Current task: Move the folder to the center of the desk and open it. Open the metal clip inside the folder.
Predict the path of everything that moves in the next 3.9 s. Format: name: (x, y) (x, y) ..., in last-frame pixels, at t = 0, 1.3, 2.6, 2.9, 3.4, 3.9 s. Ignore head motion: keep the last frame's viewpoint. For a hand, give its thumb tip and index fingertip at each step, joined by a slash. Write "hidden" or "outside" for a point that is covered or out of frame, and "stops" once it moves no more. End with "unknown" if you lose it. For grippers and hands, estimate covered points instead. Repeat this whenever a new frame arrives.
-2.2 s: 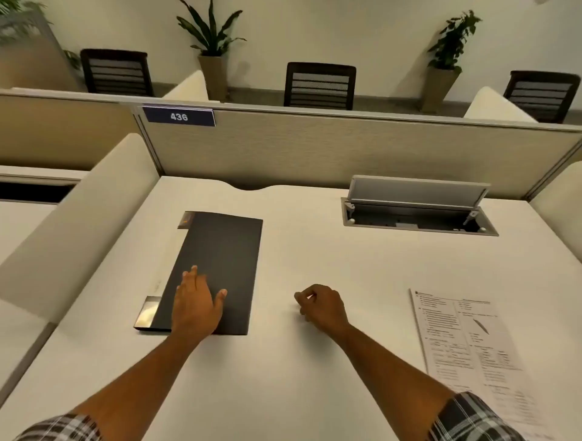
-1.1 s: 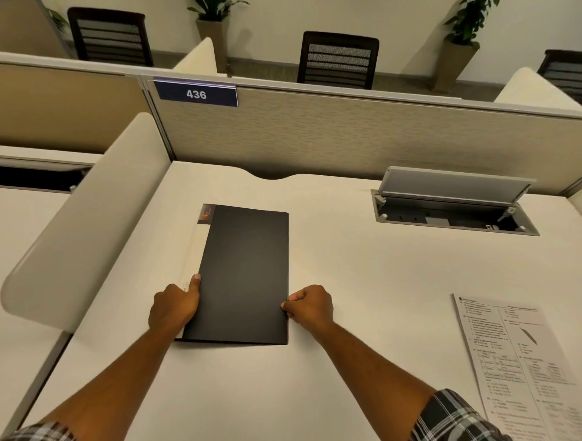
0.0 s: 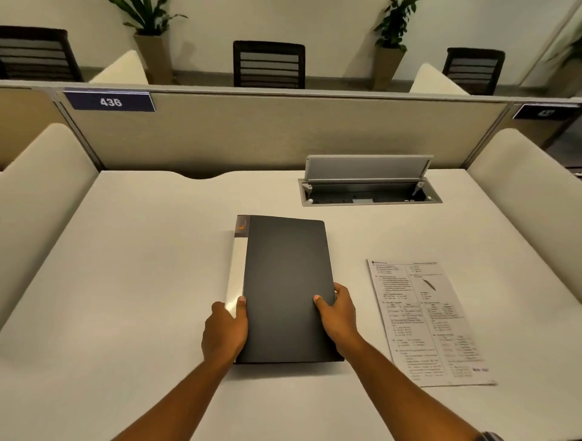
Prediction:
black folder with metal clip: (282, 286) (308, 304) (290, 310) (255, 310) stops
left hand: (241, 298)/(228, 311) (323, 379)/(273, 326) (253, 363)/(245, 349) (199, 377)/(216, 376) (205, 370)/(141, 397) (216, 359)/(193, 344)
right hand: (318, 294)/(331, 283) (338, 320)/(352, 296) (309, 344)/(313, 303) (308, 342)/(312, 302) (308, 342)/(312, 302) (334, 332)/(320, 300)

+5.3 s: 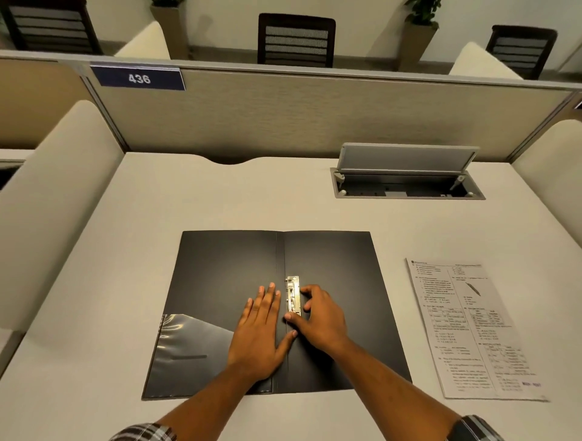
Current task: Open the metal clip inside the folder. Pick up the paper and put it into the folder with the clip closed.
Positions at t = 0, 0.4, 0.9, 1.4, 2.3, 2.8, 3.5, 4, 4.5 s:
left hand: (294, 328)/(276, 291) (294, 327)/(276, 290) (295, 327)/(276, 289) (295, 328)/(276, 290) (296, 326)/(275, 288) (305, 320)/(284, 283) (437, 326)/(423, 295) (438, 332)/(429, 298) (436, 332)/(433, 300)
right hand: (283, 313)/(300, 287) (285, 311)/(301, 288) (286, 306)/(302, 287) (294, 278)/(283, 286) (326, 260)/(310, 266) (341, 288)/(336, 299) (461, 276)/(463, 263) (468, 284)/(482, 259) (487, 274)/(495, 281)

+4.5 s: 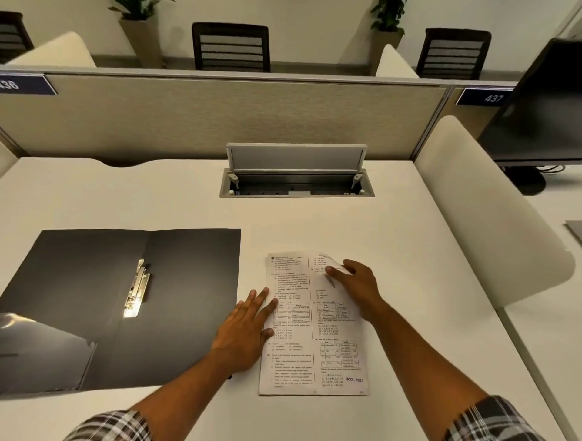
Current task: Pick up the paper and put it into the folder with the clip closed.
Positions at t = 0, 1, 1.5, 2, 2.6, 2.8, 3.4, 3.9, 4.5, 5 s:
stack of printed paper: (312, 320) (298, 255) (297, 259) (297, 262) (300, 261) (300, 258) (246, 275) (194, 273) (199, 289) (190, 295)
left hand: (273, 328)/(273, 295) (246, 246)/(252, 244) (260, 262)/(256, 245) (259, 259)/(252, 246) (264, 274)/(261, 256) (256, 259)/(260, 251) (202, 269)/(211, 262) (155, 276)/(167, 265) (107, 291)/(108, 279) (115, 304)/(113, 276)
right hand: (327, 268)/(339, 275) (327, 247)/(332, 237) (317, 260)/(324, 249) (323, 265)/(333, 253) (324, 268)/(330, 256) (325, 262)/(331, 256) (273, 278)/(273, 272) (221, 271)/(221, 266) (215, 292)/(221, 287) (204, 298)/(211, 294)

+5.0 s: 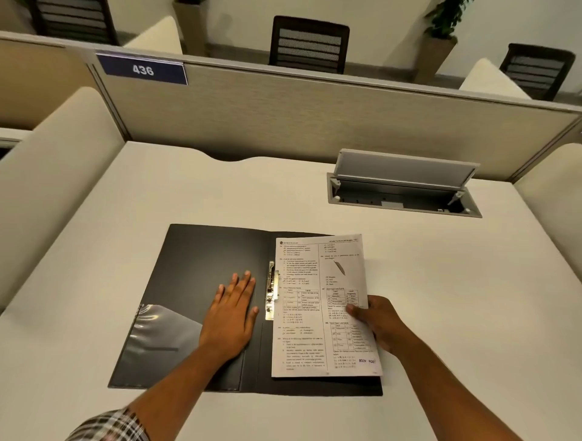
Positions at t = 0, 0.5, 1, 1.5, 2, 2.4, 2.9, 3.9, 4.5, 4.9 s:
right hand: (344, 309)/(344, 304) (341, 309)/(342, 303) (342, 308)/(343, 304) (345, 295)/(349, 300) (353, 294)/(365, 308) (358, 300)/(365, 311) (353, 283)/(353, 287) (266, 254)/(270, 259) (261, 280)/(264, 284) (258, 300)/(265, 299)

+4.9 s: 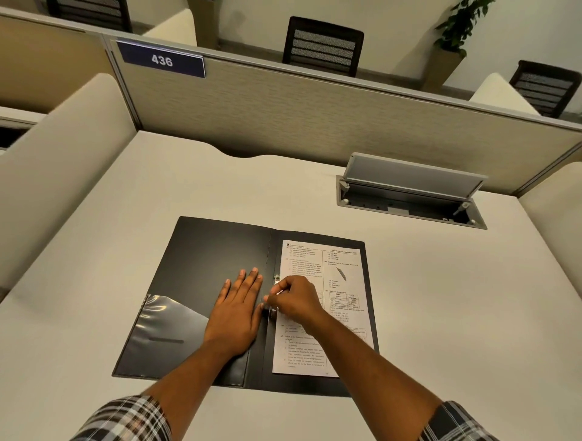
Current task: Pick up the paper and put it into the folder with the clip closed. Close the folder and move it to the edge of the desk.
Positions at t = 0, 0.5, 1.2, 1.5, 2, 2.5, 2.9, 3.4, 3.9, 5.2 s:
black folder with metal clip: (264, 304) (263, 303) (263, 303) (263, 304) (264, 304) (265, 306) (268, 309) (288, 319) (353, 329) (329, 309)
left hand: (265, 303)/(258, 274) (264, 303)/(258, 275) (265, 303)/(258, 275) (265, 303)/(258, 275) (263, 300)/(254, 271) (159, 310)/(138, 302) (152, 286)/(139, 286) (208, 243)/(207, 256) (340, 278)/(329, 287) (287, 297)/(283, 308)
right hand: (265, 297)/(272, 296) (262, 310)/(280, 299) (262, 313)/(281, 300) (266, 309)/(281, 305) (337, 298)/(343, 304) (364, 305)/(377, 301) (375, 308)/(385, 321) (379, 311)/(387, 323) (388, 321)/(387, 322) (372, 324)/(376, 311)

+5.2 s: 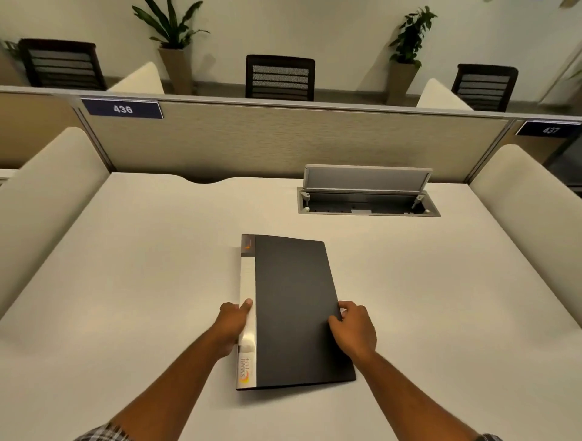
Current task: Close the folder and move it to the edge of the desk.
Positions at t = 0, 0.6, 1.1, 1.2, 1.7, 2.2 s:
black folder with metal clip: (291, 307) (262, 276) (259, 229) (258, 225) (259, 214) (259, 215)
left hand: (249, 300)/(248, 313) (221, 267)/(216, 274) (224, 225)/(216, 224) (225, 220)/(216, 220) (230, 211)/(222, 213) (231, 213)/(220, 215)
right hand: (332, 315)/(338, 304) (302, 275)/(307, 275) (291, 228)/(298, 229) (289, 224)/(297, 223) (286, 213)/(299, 211) (286, 215)/(301, 214)

